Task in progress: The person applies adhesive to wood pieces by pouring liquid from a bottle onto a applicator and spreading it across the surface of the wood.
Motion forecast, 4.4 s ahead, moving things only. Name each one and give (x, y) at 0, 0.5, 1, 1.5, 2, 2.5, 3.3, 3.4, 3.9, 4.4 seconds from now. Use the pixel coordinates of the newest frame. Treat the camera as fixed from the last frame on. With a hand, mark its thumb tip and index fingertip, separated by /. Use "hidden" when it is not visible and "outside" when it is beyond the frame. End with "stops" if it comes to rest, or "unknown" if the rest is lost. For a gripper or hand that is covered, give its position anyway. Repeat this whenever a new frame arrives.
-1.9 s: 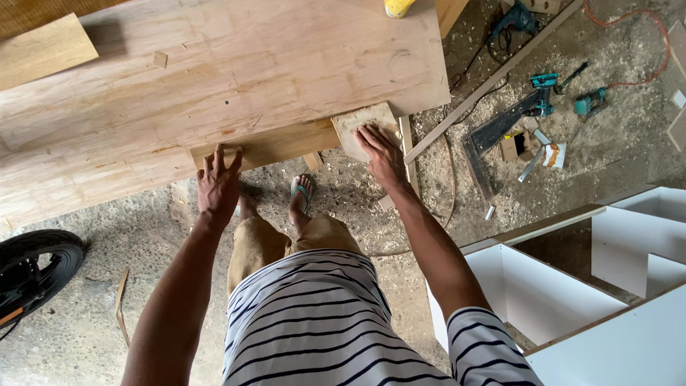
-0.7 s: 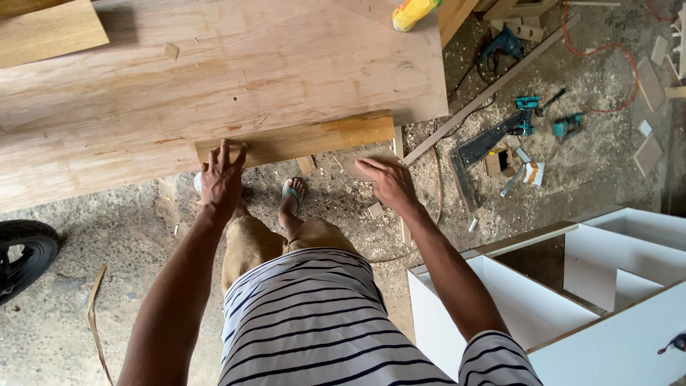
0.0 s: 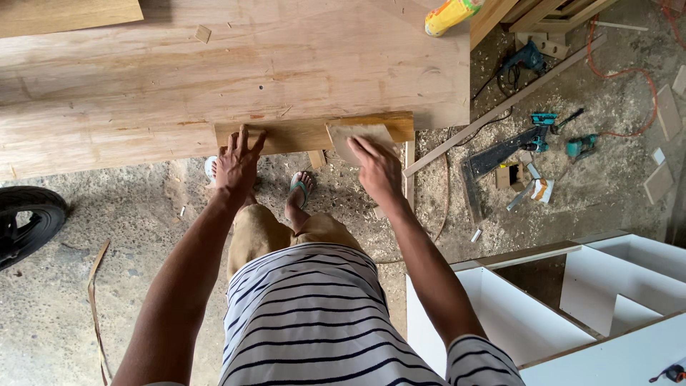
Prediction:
flat wooden glue spreader: (359, 142) (356, 135) (356, 139) (357, 155) (405, 150) (405, 146) (376, 166) (362, 156) (334, 138) (335, 138)
right hand: (371, 160)/(351, 141) (365, 155)/(348, 137) (366, 160)/(350, 142) (367, 175)/(349, 159) (407, 171)/(395, 148) (410, 165)/(398, 142) (392, 189)/(371, 169) (372, 178)/(353, 159) (339, 158)/(325, 139) (340, 160)/(325, 140)

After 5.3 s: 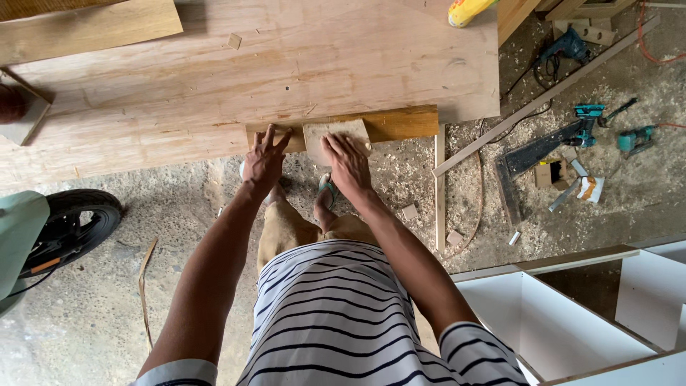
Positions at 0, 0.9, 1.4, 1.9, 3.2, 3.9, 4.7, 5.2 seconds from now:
flat wooden glue spreader: (336, 140) (381, 200) (363, 269) (332, 277) (356, 280) (377, 265) (257, 147) (318, 147)
large bottle of amber adhesive: (6, 104) (6, 104) (6, 104) outside (240, 108) (246, 122) (155, 129) (38, 74)
left hand: (281, 158)/(289, 134) (277, 148)/(278, 125) (174, 123)/(156, 107) outside (244, 136)/(275, 108) (247, 147)/(273, 113) (168, 157)/(187, 108) (78, 116)/(22, 31)
right hand: (338, 159)/(325, 143) (380, 209)/(374, 202) (333, 202)/(333, 198) (327, 287)/(334, 284) (351, 290)/(359, 284) (368, 277)/(377, 271) (270, 176)/(266, 159) (327, 177)/(325, 151)

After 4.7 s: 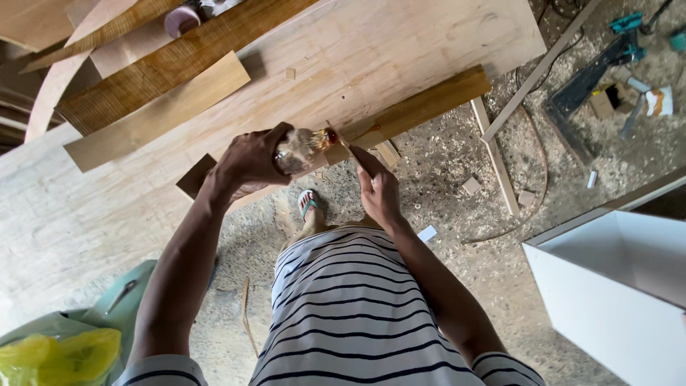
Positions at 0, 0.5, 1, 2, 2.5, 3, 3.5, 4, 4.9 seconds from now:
flat wooden glue spreader: (352, 151) (391, 140) (400, 136) (380, 142) (384, 143) (386, 130) (389, 130) (391, 142) (362, 139)
large bottle of amber adhesive: (273, 161) (205, 140) (123, 179) (140, 191) stops
left hand: (288, 180)/(291, 136) (225, 164)/(184, 112) (136, 184)/(58, 184) (331, 169)/(316, 146) (335, 167)/(325, 144) stops
right hand: (368, 172)/(361, 159) (407, 164)/(398, 142) (411, 157)/(393, 135) (391, 160)/(372, 146) (397, 159)/(376, 148) (397, 147)/(378, 135) (398, 148)/(381, 135) (403, 158)/(382, 146) (373, 155)/(352, 143)

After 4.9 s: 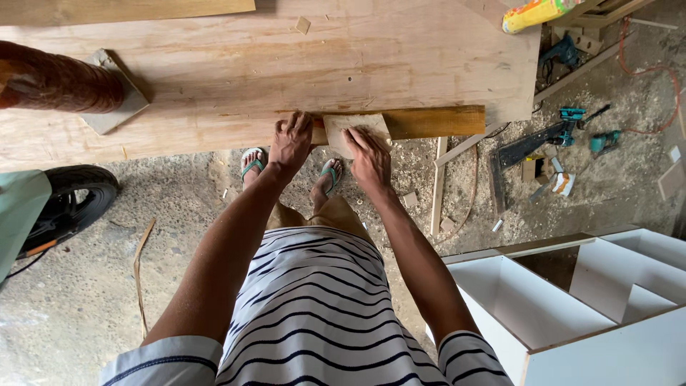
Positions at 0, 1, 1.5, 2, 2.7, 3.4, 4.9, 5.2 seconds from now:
flat wooden glue spreader: (356, 134) (356, 157) (343, 136) (345, 139) (343, 138) (344, 138) (399, 173) (470, 161)
shorter wood veneer strip: (394, 123) (398, 124) (393, 127) (396, 123) (396, 125) (397, 126) (400, 125) (411, 124)
left hand: (311, 147)/(311, 122) (313, 149)/(310, 122) (309, 144)/(302, 141) (311, 145)/(312, 148) (311, 146)/(315, 150) (308, 145)/(308, 150) (314, 122)/(301, 98) (343, 145)/(339, 105)
right hand: (360, 155)/(344, 133) (367, 175)/(345, 156) (353, 156)/(333, 134) (355, 163)/(335, 141) (351, 161)/(332, 139) (351, 156)/(333, 137) (399, 187)/(395, 177) (464, 179)/(473, 173)

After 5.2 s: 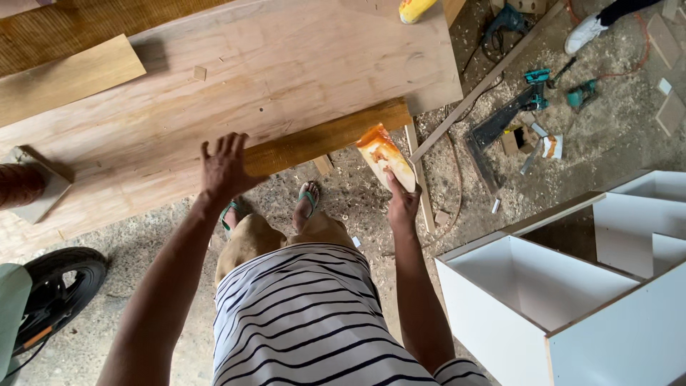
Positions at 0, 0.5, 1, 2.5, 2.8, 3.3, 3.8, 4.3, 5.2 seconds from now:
flat wooden glue spreader: (386, 159) (403, 145) (379, 143) (446, 144) (472, 139) (451, 125) (424, 109) (376, 130) (365, 143)
shorter wood veneer strip: (325, 137) (326, 127) (288, 43) (274, 48) stops
longer pale wood veneer strip: (62, 80) (62, 80) (62, 80) (261, 124) (297, 112) (302, 107) (298, 135) (293, 150) (292, 152)
left hand: (262, 175)/(245, 139) (253, 172)/(251, 129) (213, 97)/(203, 41) (360, 122)/(361, 119) (389, 101)/(397, 94) (311, 137)/(309, 84) (287, 156)/(293, 116) (287, 174)/(288, 144) (286, 174)/(287, 149)
right hand: (386, 178)/(392, 170) (405, 162)/(414, 151) (378, 157)/(386, 147) (443, 159)/(458, 153) (470, 153)/(484, 145) (452, 141)/(464, 130) (427, 127)/(437, 113) (389, 145)/(377, 130) (371, 157)/(355, 148)

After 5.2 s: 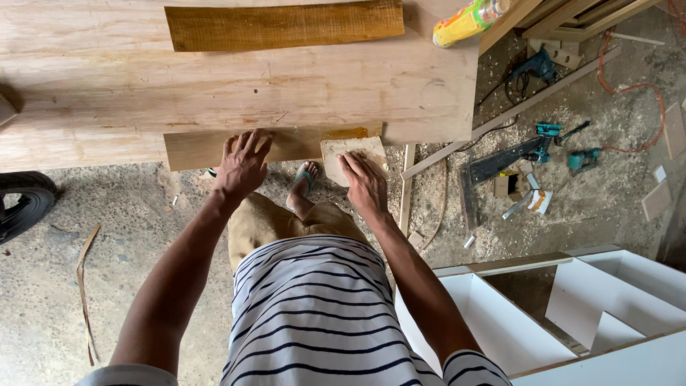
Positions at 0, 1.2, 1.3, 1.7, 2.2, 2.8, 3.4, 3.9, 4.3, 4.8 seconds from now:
flat wooden glue spreader: (354, 159) (352, 146) (354, 146) (359, 150) (358, 147) (360, 147) (353, 192) (325, 149) stops
left hand: (261, 167)/(269, 141) (260, 166)/(273, 141) (260, 166)/(274, 141) (260, 167)/(273, 142) (259, 167)/(271, 142) (230, 169)/(230, 143) (228, 170)/(228, 145) (221, 172)/(225, 146) (220, 173)/(225, 147) (213, 172)/(221, 146)
right hand: (356, 175)/(342, 161) (359, 166)/(343, 148) (358, 166)/(344, 149) (360, 167)/(348, 150) (361, 170)/(349, 149) (371, 170)/(353, 153) (363, 205)/(344, 184) (333, 169)/(314, 151) (338, 170)/(319, 148) (337, 171)/(319, 150)

